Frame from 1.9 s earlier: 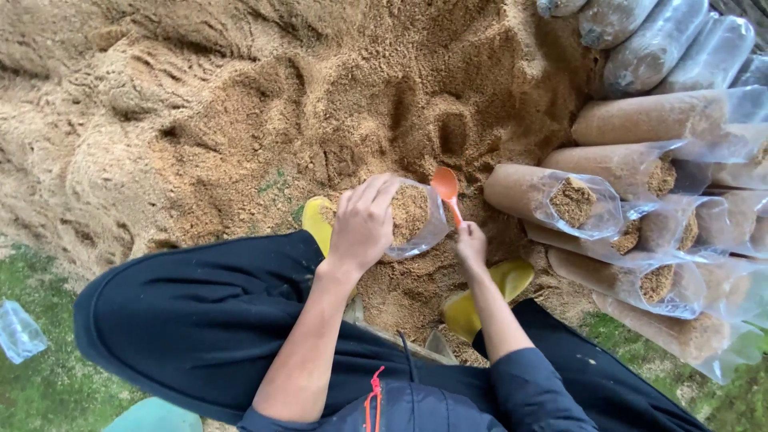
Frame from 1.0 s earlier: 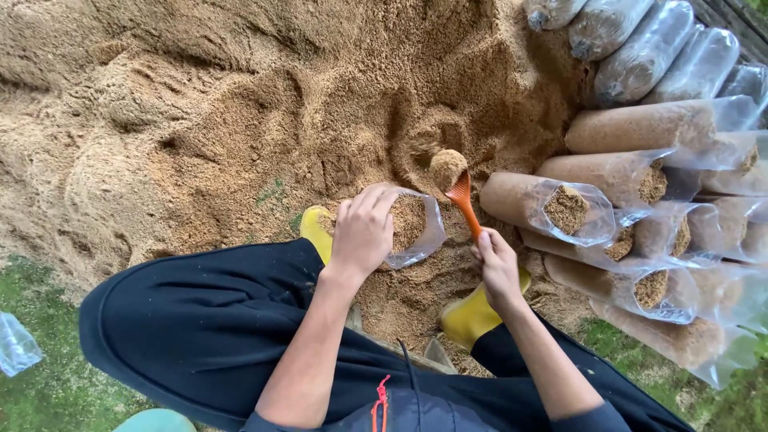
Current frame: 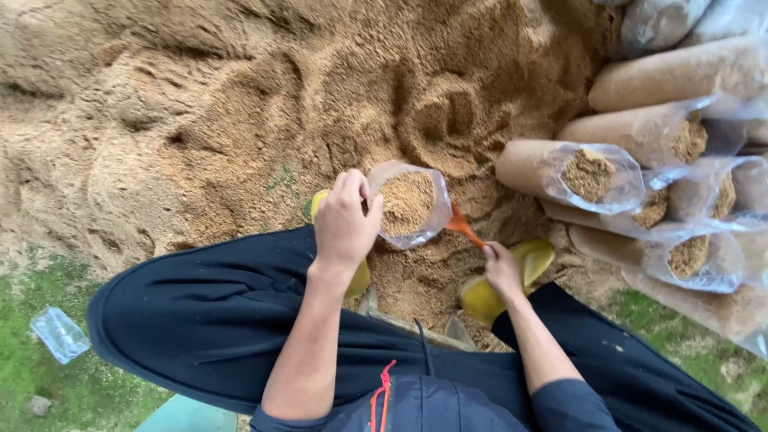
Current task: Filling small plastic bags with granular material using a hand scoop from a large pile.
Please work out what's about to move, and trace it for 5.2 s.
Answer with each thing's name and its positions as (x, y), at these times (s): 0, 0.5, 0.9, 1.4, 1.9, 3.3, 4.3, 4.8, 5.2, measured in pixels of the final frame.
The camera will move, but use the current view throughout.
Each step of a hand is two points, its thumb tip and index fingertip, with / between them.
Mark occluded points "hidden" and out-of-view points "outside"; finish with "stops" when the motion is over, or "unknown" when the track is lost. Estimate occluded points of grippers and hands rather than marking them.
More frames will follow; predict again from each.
orange plastic scoop: (463, 228) (428, 240) (461, 234) (496, 218) (489, 185) (429, 210) (461, 214) (453, 164) (512, 149)
clear plastic bag of sawdust: (408, 205) (414, 203) (413, 204) (412, 206) (419, 210) (417, 133) (418, 152) (416, 155) (418, 137)
left hand: (374, 197)/(367, 201) (384, 195)/(370, 199) (378, 188)/(369, 197) (375, 184)/(369, 197) (392, 187)/(386, 194) (380, 140)/(389, 160) (382, 176)/(391, 140) (392, 181)/(391, 137) (424, 172)/(405, 163)
right hand: (486, 249)/(479, 247) (446, 251)/(438, 250) (501, 244)/(494, 256) (551, 241)/(533, 233) (551, 221)/(538, 213) (453, 237)/(446, 233) (511, 228)/(498, 239) (507, 205)/(494, 194) (564, 186)/(547, 192)

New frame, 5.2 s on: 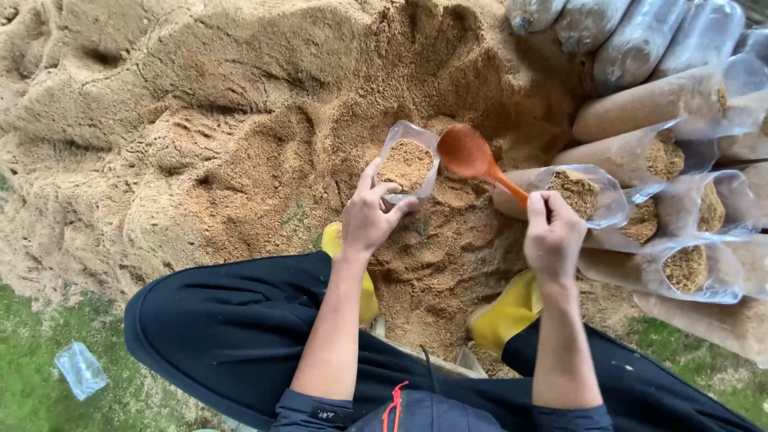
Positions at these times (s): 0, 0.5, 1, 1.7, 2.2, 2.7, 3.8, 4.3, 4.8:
orange plastic scoop: (486, 168) (462, 234) (427, 237) (389, 231) (452, 208) (480, 147) (410, 246) (404, 238) (459, 177)
left hand: (415, 194)/(399, 188) (398, 193)/(392, 200) (399, 188)/(397, 189) (383, 183)/(382, 177) (367, 176)/(375, 170) (376, 182)/(380, 177) (381, 182)/(386, 175) (375, 178)/(382, 173) (374, 177)/(376, 168)
right hand: (534, 194)/(521, 201) (508, 232)/(511, 242) (457, 249)/(453, 253) (408, 242)/(406, 240) (502, 212)/(486, 214) (522, 177)/(509, 174) (434, 247)/(434, 251) (434, 241)/(429, 245) (506, 189)/(496, 191)

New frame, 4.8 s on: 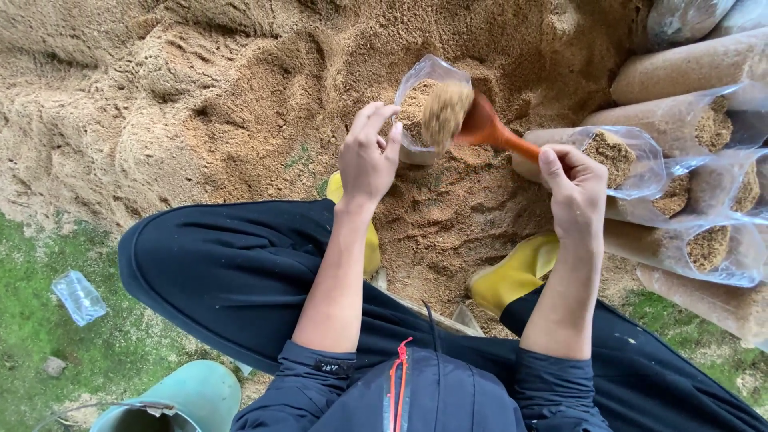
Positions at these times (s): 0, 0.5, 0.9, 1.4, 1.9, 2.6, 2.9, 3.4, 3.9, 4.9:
orange plastic scoop: (492, 131) (518, 133) (433, 180) (400, 165) (394, 186) (477, 119) (519, 86) (480, 154) (486, 116) (478, 133)
left hand: (395, 120)/(397, 110) (390, 122)/(389, 108) (379, 114)/(380, 105) (376, 111)/(378, 103) (375, 109)/(378, 103) (366, 103)/(370, 105) (414, 120)/(403, 109) (422, 139)/(419, 133) (396, 123)/(396, 119) (395, 123)/(397, 120)
right hand: (544, 150)/(531, 151) (579, 158)/(572, 170) (468, 193)/(462, 191) (417, 199)/(410, 191) (415, 206)/(410, 200) (520, 149)/(508, 141) (550, 139)/(538, 128) (489, 183)/(481, 179) (505, 154)/(494, 148) (494, 161)/(485, 160)

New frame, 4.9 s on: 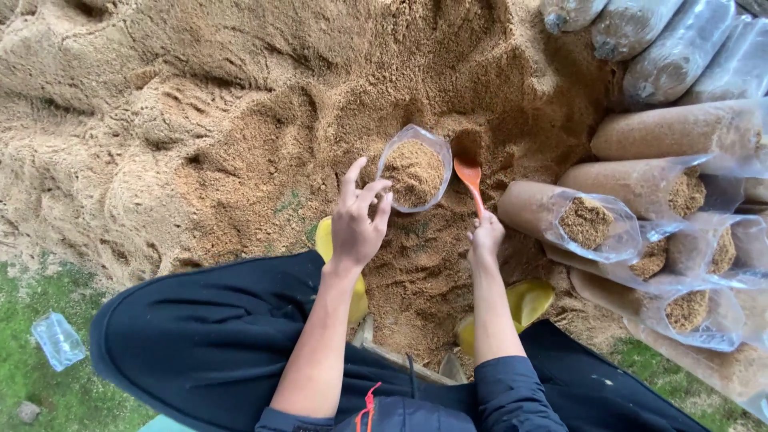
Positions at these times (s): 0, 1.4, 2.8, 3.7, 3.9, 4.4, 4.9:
orange plastic scoop: (472, 182) (476, 173) (486, 165) (476, 218) (434, 237) (414, 254) (403, 244)
left hand: (386, 190)/(389, 185) (392, 187)/(392, 175) (396, 198)/(396, 161) (425, 197)/(418, 203) (431, 195)/(415, 201) (410, 188)/(406, 190) (400, 183)/(397, 185)
right hand: (488, 212)/(479, 210) (486, 201)/(477, 200) (508, 220)/(504, 210) (485, 255)/(482, 252) (454, 266)/(449, 262) (434, 277)/(428, 272) (438, 261)/(428, 260)

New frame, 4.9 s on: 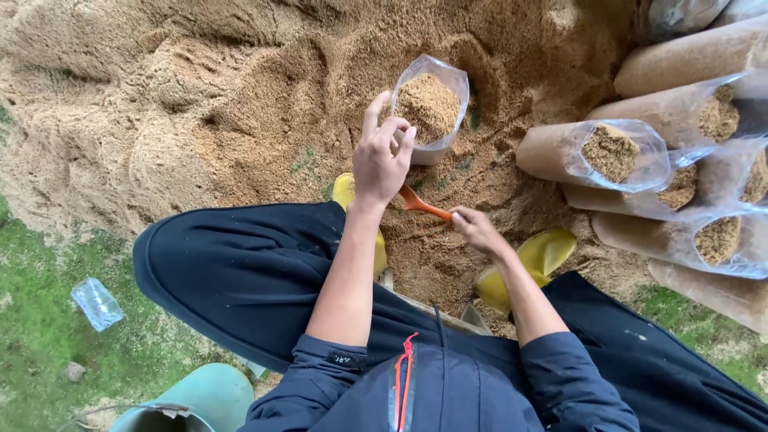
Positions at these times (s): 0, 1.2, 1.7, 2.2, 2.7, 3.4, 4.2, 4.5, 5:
orange plastic scoop: (416, 203) (523, 124) (457, 189) (446, 193) (411, 182) (406, 206) (423, 204) (470, 155) (534, 81)
left hand: (410, 125)/(407, 129) (437, 152)/(437, 153) (466, 145)/(440, 123) (435, 117)/(429, 110) (372, 104)/(385, 104) (373, 103)/(386, 105) (370, 103)/(382, 104) (365, 105)/(376, 106) (383, 108)/(382, 103)
right hand: (452, 216)/(442, 217) (576, 156)/(558, 158) (491, 208)/(487, 206) (479, 210)/(474, 207) (444, 197)/(440, 192) (446, 216)/(440, 209) (464, 210)/(451, 211) (520, 177)/(509, 163) (577, 133)/(568, 123)

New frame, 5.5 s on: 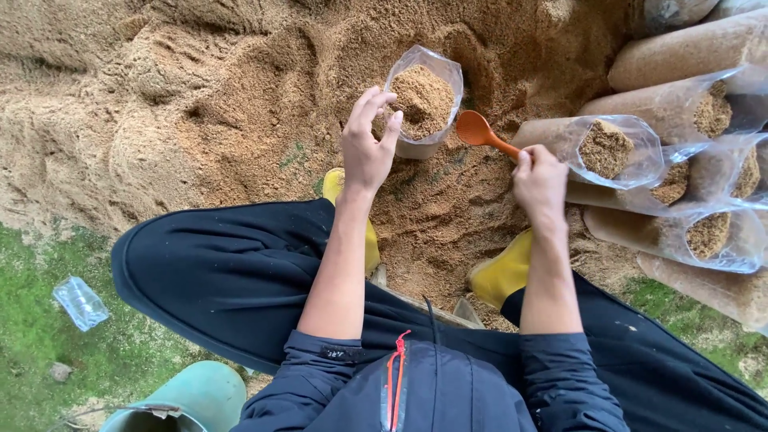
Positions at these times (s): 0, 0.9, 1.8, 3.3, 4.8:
orange plastic scoop: (486, 136) (470, 158) (475, 92) (462, 87) (477, 75)
clear plastic bag of sawdust: (422, 102) (419, 98) (421, 94) (410, 92) (412, 96)
left hand: (398, 111)/(396, 96) (398, 114)/(385, 123) (387, 116)/(388, 127) stops
right hand: (523, 155)/(513, 159) (499, 179)/(490, 183) (503, 132)/(496, 132) (488, 123)/(481, 123) (499, 112)/(491, 112)

